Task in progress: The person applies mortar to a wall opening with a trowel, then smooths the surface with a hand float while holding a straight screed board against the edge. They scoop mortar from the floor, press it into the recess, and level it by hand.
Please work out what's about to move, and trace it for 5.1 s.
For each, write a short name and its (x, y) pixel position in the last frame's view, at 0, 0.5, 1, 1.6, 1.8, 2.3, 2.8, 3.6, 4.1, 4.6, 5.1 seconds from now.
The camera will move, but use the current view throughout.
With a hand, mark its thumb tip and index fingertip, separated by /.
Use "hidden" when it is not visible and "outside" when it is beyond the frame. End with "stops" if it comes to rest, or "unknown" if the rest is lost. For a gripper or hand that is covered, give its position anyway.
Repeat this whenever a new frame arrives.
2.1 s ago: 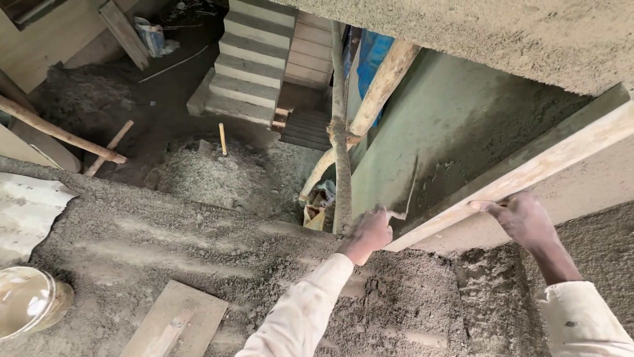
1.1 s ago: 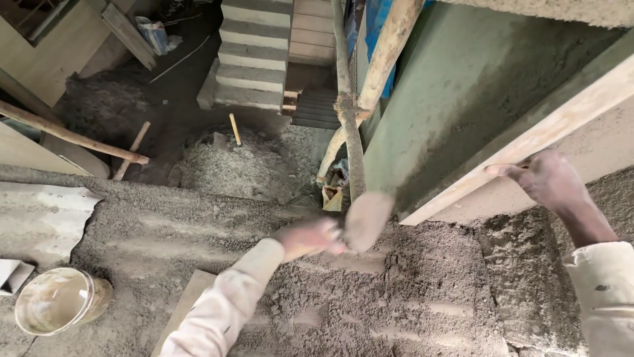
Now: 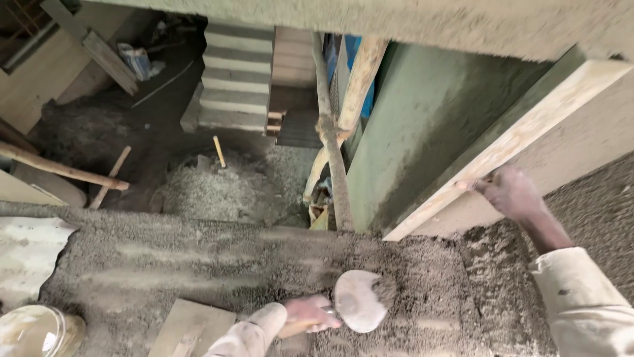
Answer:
round-bladed trowel with wooden handle: (352, 304) (393, 217) (449, 169) (441, 186) (419, 170) (451, 199) (421, 162) (454, 166) (479, 161) (380, 214) (302, 286)
long straight screed board: (505, 145) (516, 136) (512, 135) (508, 139) (502, 146) (510, 140) (490, 150) (494, 150) (513, 133) (496, 151) (494, 160)
left hand: (336, 326)/(333, 323) (385, 251)/(383, 245) (422, 211)/(413, 204) (397, 223)/(391, 212) (399, 203)/(397, 195) (404, 241)/(409, 218) (398, 192)/(398, 186) (413, 210)/(408, 191) (422, 213)/(428, 200) (350, 237)/(352, 237) (281, 300)/(271, 300)
right hand: (474, 181)/(493, 200) (471, 183)/(484, 195) (470, 185)/(479, 189) (471, 183)/(479, 189) (470, 184)/(487, 194) (475, 184)/(483, 191) (467, 183)/(478, 192) (467, 185)/(487, 200) (474, 183)/(478, 185) (474, 186)/(498, 201) (484, 183)/(506, 204)

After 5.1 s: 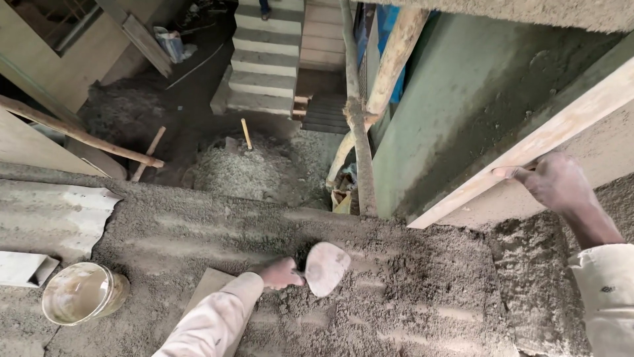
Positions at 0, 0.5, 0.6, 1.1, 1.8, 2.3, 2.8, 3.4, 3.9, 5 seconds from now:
round-bladed trowel with wooden handle: (320, 271) (269, 269) (262, 269) (278, 271) (343, 282) (430, 191) (525, 117) (501, 128) (530, 97) (495, 134)
long straight screed board: (525, 147) (507, 161) (506, 166) (494, 164) (534, 135) (543, 128) (552, 125) (552, 125) (553, 120) (551, 118)
left hand: (299, 283)/(290, 283) (241, 280)/(241, 268) (229, 279)/(232, 266) (255, 288)/(246, 268) (325, 306)/(322, 293) (418, 238)/(414, 228) (466, 161)/(466, 157) (447, 168)/(446, 159) (466, 144)/(468, 134) (428, 176)/(431, 174)
right hand: (513, 171)/(536, 193) (517, 169)/(551, 193) (518, 173)/(553, 195) (516, 170)/(542, 182) (500, 173)/(529, 192) (500, 174)/(517, 188) (501, 176)/(508, 181) (515, 166)/(517, 172) (503, 167)/(514, 175) (508, 164)/(510, 173)

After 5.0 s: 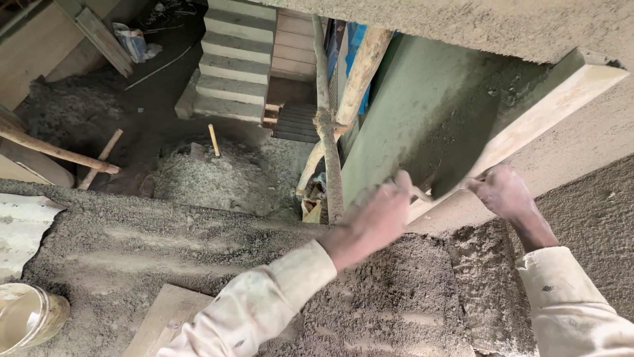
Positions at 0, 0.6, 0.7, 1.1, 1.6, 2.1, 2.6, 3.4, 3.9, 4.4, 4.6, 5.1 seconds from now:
round-bladed trowel with wooden handle: (454, 154) (470, 134) (471, 140) (445, 162) (472, 160) (354, 227) (301, 302) (369, 262) (436, 164) (456, 185) (444, 197) (432, 176)
long straight screed board: (505, 139) (500, 145) (501, 145) (500, 146) (517, 126) (493, 149) (487, 157) (513, 141) (509, 146) stops
left hand: (392, 193)/(396, 190) (398, 177)/(407, 171) (394, 186)/(407, 177) (389, 196)/(392, 191) (412, 209)/(418, 207) (336, 254)/(332, 248) (278, 321)/(268, 318) (354, 290)/(352, 279) (402, 201)/(394, 194) (394, 227)/(402, 218) (390, 228)/(392, 221) (398, 212)/(396, 202)
right hand: (468, 181)/(470, 189) (462, 186)/(481, 203) (464, 187)/(476, 198) (464, 186)/(477, 199) (470, 183)/(473, 182) (464, 186)/(480, 201) (470, 183)/(491, 205) (467, 185)/(489, 204) (468, 184)/(482, 198) (474, 183)/(482, 197) (470, 184)/(477, 192) (467, 183)/(476, 191)

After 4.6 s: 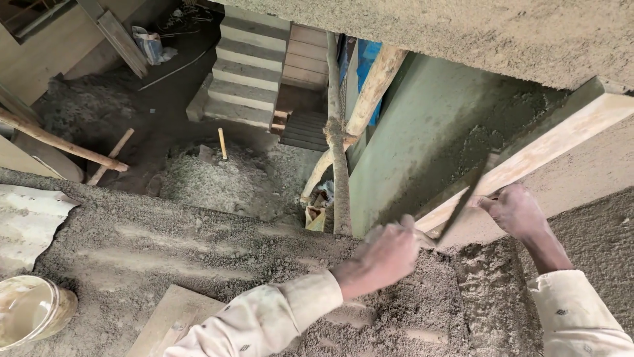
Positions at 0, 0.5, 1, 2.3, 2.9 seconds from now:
round-bladed trowel with wooden handle: (458, 211) (446, 190) (454, 206) (434, 210) (372, 227)
long straight screed board: (517, 163) (517, 162) (515, 161) (510, 166) (504, 170)
left hand: (402, 240)/(404, 233) (410, 224)/(407, 214) (400, 236)/(401, 231) (389, 246)/(390, 243) (349, 248)/(345, 238)

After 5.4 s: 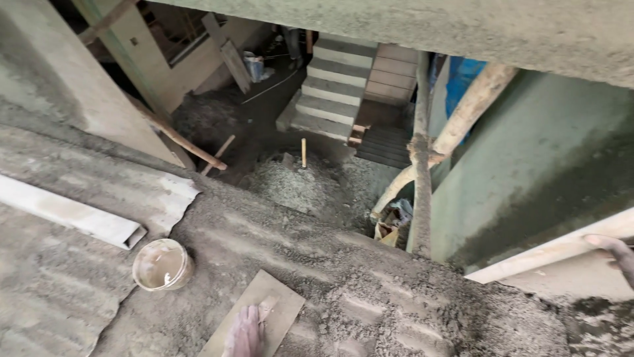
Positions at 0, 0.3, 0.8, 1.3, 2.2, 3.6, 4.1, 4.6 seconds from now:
rectangular wooden hand float: (258, 317) (256, 313) (258, 310) (378, 252) (486, 184) (530, 179) (495, 229) (559, 179)
long straight screed board: (553, 248) (585, 238) (629, 221) outside outside (616, 231) outside (625, 231)
left hand: (261, 325)/(256, 304) (255, 328)/(246, 314) (248, 328)/(239, 308) (354, 258)/(351, 237) (463, 186)/(456, 170) (500, 187)/(501, 164) (475, 235)/(473, 227) (523, 188)/(520, 166)
right hand: (589, 241)/(587, 244) (585, 254)/(625, 267) (589, 246)/(623, 259) (583, 250)/(621, 256) (579, 257)/(606, 271) (588, 255)/(622, 280) (585, 255)/(622, 280) (591, 255)/(624, 281)

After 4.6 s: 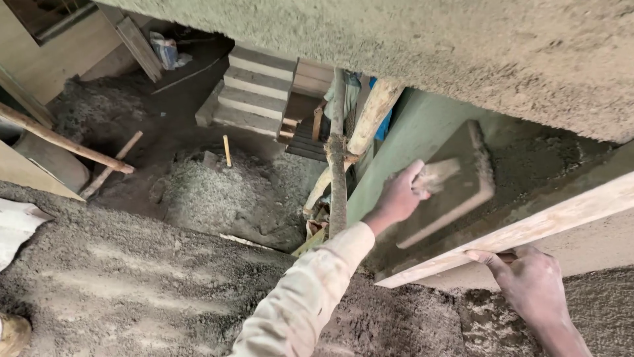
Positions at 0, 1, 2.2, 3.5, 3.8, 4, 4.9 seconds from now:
rectangular wooden hand float: (446, 184) (460, 188) (465, 208) (476, 204) (486, 190) (487, 184) (480, 189)
long straight screed board: (510, 230) (521, 220) (508, 221) (509, 225) (511, 220) (511, 221) (518, 221)
left hand: (423, 191)/(420, 168) (436, 192)/(437, 154) (449, 206)/(441, 182) (455, 203)/(453, 168) (467, 182)/(459, 138) (472, 172)/(465, 128) (462, 183)/(457, 148)
right hand: (483, 256)/(510, 280) (475, 255)/(501, 277) (467, 255)/(489, 273) (471, 256)/(489, 264) (470, 254)/(489, 266) (467, 256)/(492, 274) (473, 255)/(495, 269)

